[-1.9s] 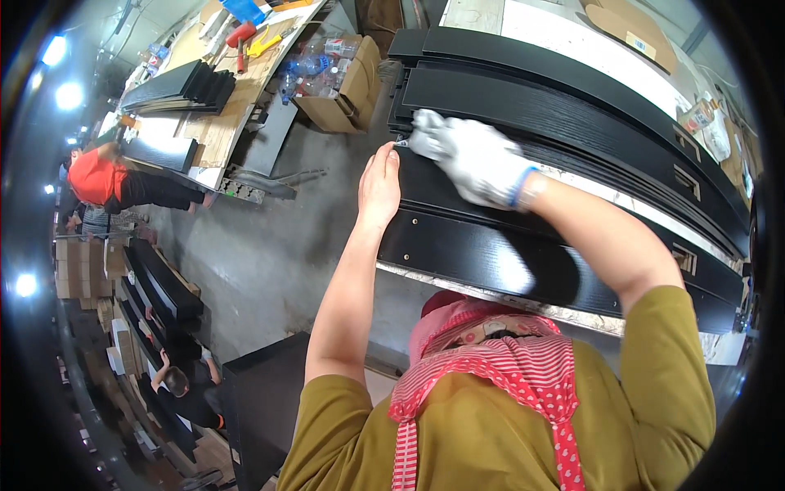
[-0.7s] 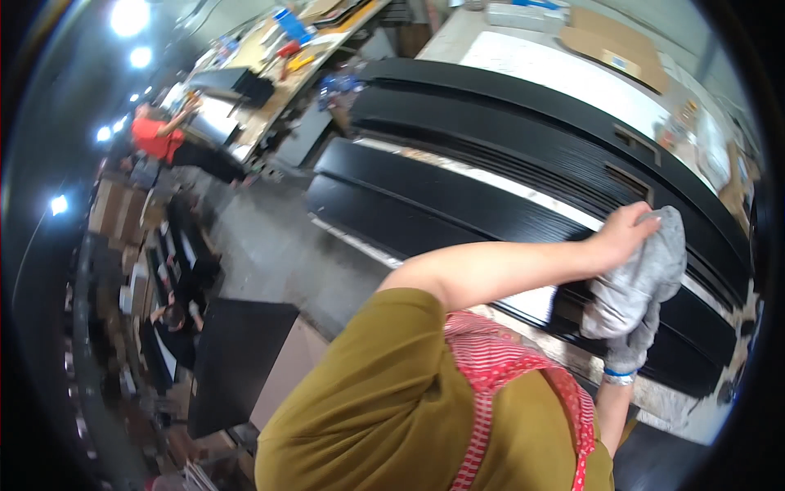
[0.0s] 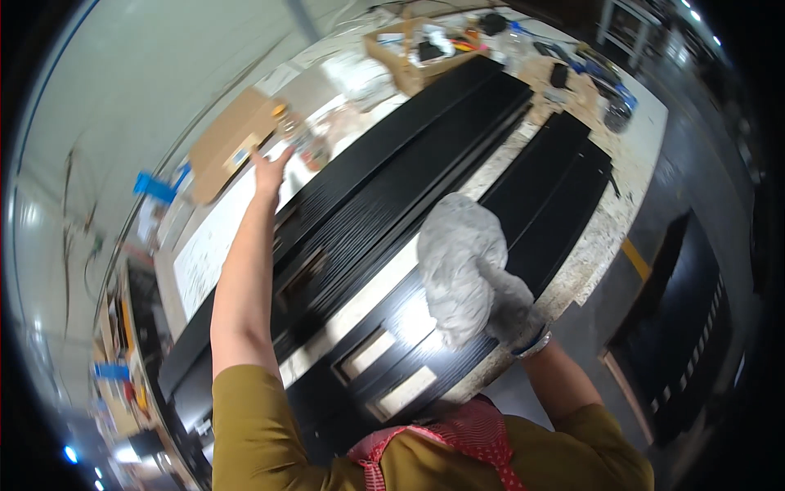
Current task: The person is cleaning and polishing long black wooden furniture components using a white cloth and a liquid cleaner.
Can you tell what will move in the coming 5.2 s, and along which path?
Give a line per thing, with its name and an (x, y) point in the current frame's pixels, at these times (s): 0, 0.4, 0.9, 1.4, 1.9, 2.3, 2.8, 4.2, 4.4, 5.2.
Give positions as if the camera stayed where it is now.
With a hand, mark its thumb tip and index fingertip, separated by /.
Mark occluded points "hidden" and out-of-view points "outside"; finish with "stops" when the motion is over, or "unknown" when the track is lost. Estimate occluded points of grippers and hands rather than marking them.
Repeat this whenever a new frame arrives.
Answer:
white-grey cleaning cloth: (459, 264) (453, 267) (445, 276) (443, 283) (434, 298) (418, 279) (429, 295) (258, 390) (229, 409) (247, 394)
plastic bottle with orange cap: (302, 137) (294, 136) (346, 268) (321, 262) (324, 287) (270, 207) (256, 179) stops
left hand: (293, 144)/(254, 145) (295, 124)/(276, 121) (368, 293)/(402, 246) (359, 277)/(394, 237) (357, 304)/(388, 264) (290, 213)/(269, 155) (257, 167)/(241, 159) (232, 449)/(222, 444) stops
right hand: (482, 255)/(448, 259) (473, 273)/(445, 271) (451, 291)/(429, 275) (458, 284)/(431, 267) (469, 264)/(421, 259) (454, 247)/(411, 252) (468, 275)/(434, 276) (270, 399)/(263, 394) (253, 411)/(250, 407) (266, 397)/(260, 393)

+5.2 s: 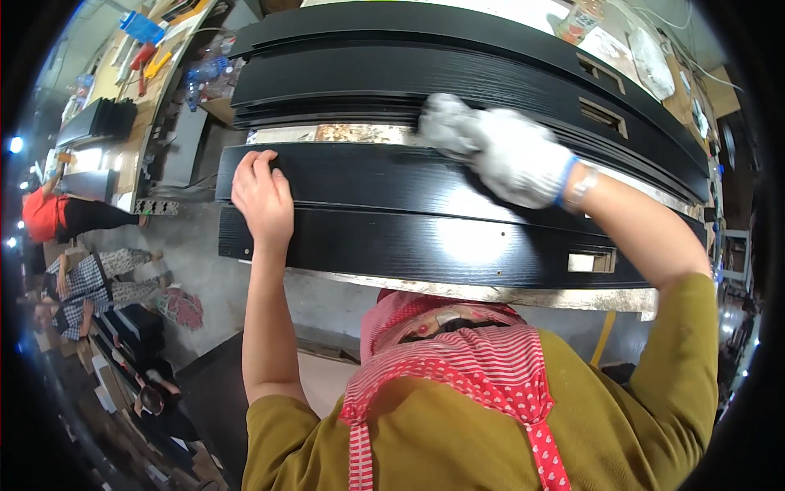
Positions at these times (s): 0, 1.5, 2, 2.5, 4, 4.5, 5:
white-grey cleaning cloth: (448, 125) (287, 128) (233, 129) (258, 128) (290, 127) (349, 114) (237, 124)
left hand: (275, 172)/(271, 153) (305, 194)/(284, 171) (305, 192)/(292, 174) (301, 192)/(291, 177) (229, 169)/(227, 152) (233, 169)/(231, 152) (245, 164)/(240, 147)
right hand: (484, 150)/(468, 139) (286, 145)/(284, 127) (252, 144)/(256, 136) (277, 147)/(278, 140) (324, 142)/(320, 136) (374, 138)/(381, 143) (250, 135)/(261, 141)

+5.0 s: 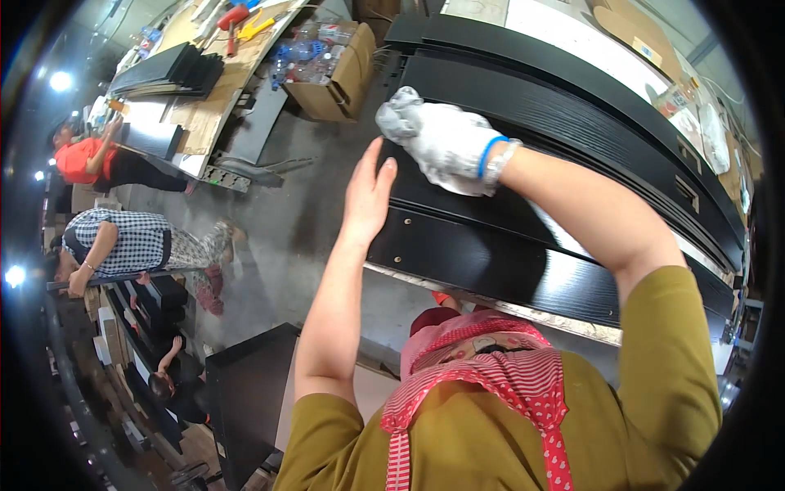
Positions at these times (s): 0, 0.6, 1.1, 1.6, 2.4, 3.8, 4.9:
white-grey cleaning cloth: (401, 117) (401, 122) (421, 124) (582, 165) (611, 193) (692, 243) (728, 268)
left hand: (389, 162)/(377, 141) (391, 165)/(369, 147) (383, 162)/(367, 144) (377, 161)/(367, 143) (535, 191)/(540, 149) (539, 196)/(529, 181) (653, 245)/(650, 232)
right hand: (418, 134)/(424, 143) (406, 134)/(410, 139) (442, 148)/(427, 130) (595, 183)/(591, 188) (620, 243)/(612, 227) (693, 269)/(691, 259) (724, 277)/(719, 281)

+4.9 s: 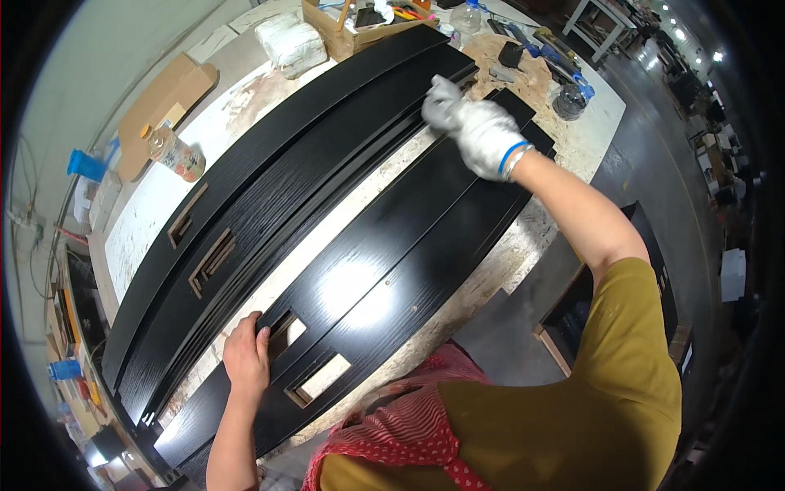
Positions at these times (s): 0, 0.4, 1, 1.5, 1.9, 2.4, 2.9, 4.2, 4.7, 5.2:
white-grey cleaning cloth: (443, 106) (432, 113) (447, 103) (437, 109) (354, 170) (456, 106) (292, 310) (234, 402) stops
left hand: (266, 328)/(259, 314) (264, 331)/(257, 319) (264, 334)/(256, 321) (263, 337)/(254, 325) (263, 335)/(255, 322) (263, 328)/(255, 315) (281, 334)/(250, 301) (203, 389)/(180, 377) (215, 382)/(188, 370) (219, 380)/(190, 374)
right hand: (452, 123)/(456, 134) (447, 125)/(448, 131) (450, 130)/(452, 130) (455, 126)/(454, 122) (394, 200)/(392, 199) (457, 140)/(456, 138) (295, 319)/(287, 308) (585, 188)/(586, 188) (580, 175)/(578, 172) unknown

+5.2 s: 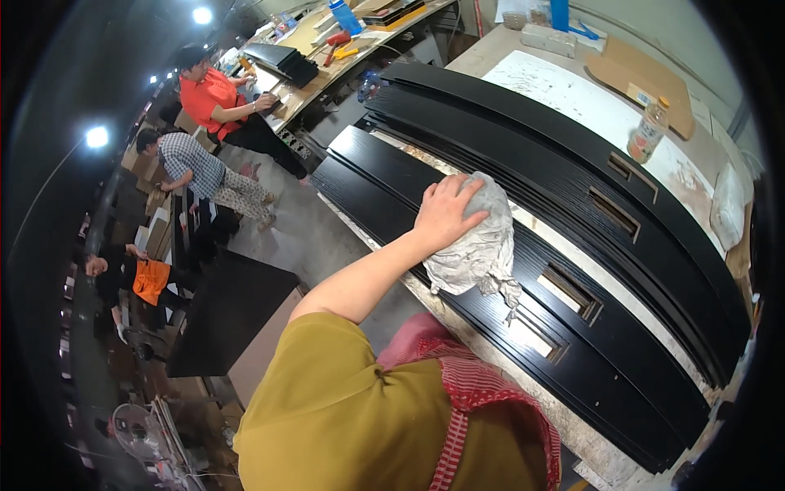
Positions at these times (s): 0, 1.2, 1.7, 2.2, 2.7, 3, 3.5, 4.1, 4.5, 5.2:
white-grey cleaning cloth: (476, 239) (455, 216) stops
small metal scraper blade: hidden (396, 163) (377, 137) (357, 135) (364, 131) (369, 130) (376, 136) (372, 125) (366, 134) (370, 123)
left hand: (482, 215)/(477, 180) (346, 145)/(354, 136) (349, 154)/(368, 142) (350, 157)/(371, 148) stops

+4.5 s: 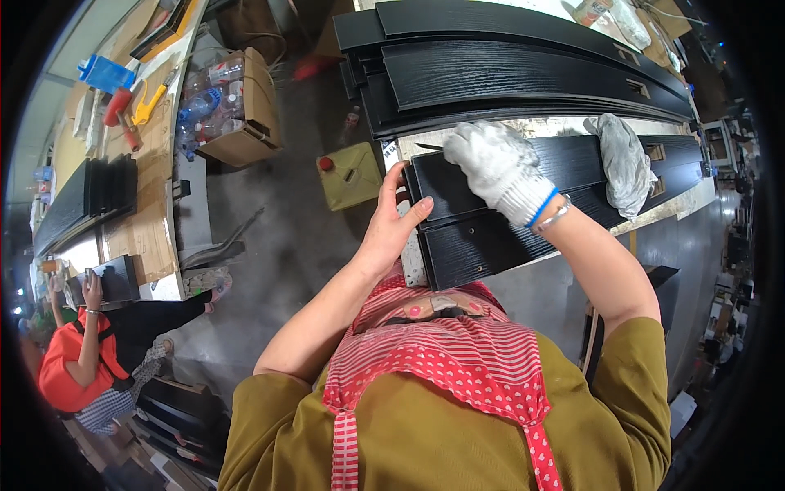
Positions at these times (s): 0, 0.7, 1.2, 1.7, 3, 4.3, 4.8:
small metal scraper blade: (430, 146) (427, 126) (414, 140) (465, 120) (482, 173) (440, 169) (428, 169)
left hand: (431, 201)/(403, 165) (431, 199)/(406, 165) (433, 199)/(407, 165) (433, 199)/(405, 163) (420, 174)/(426, 166) stops
right hand: (469, 158)/(459, 154) (451, 140)/(448, 138) (445, 150)/(439, 148) (474, 143)/(483, 144) (483, 192)/(493, 170) (438, 199)/(448, 172) (431, 205)/(440, 178)

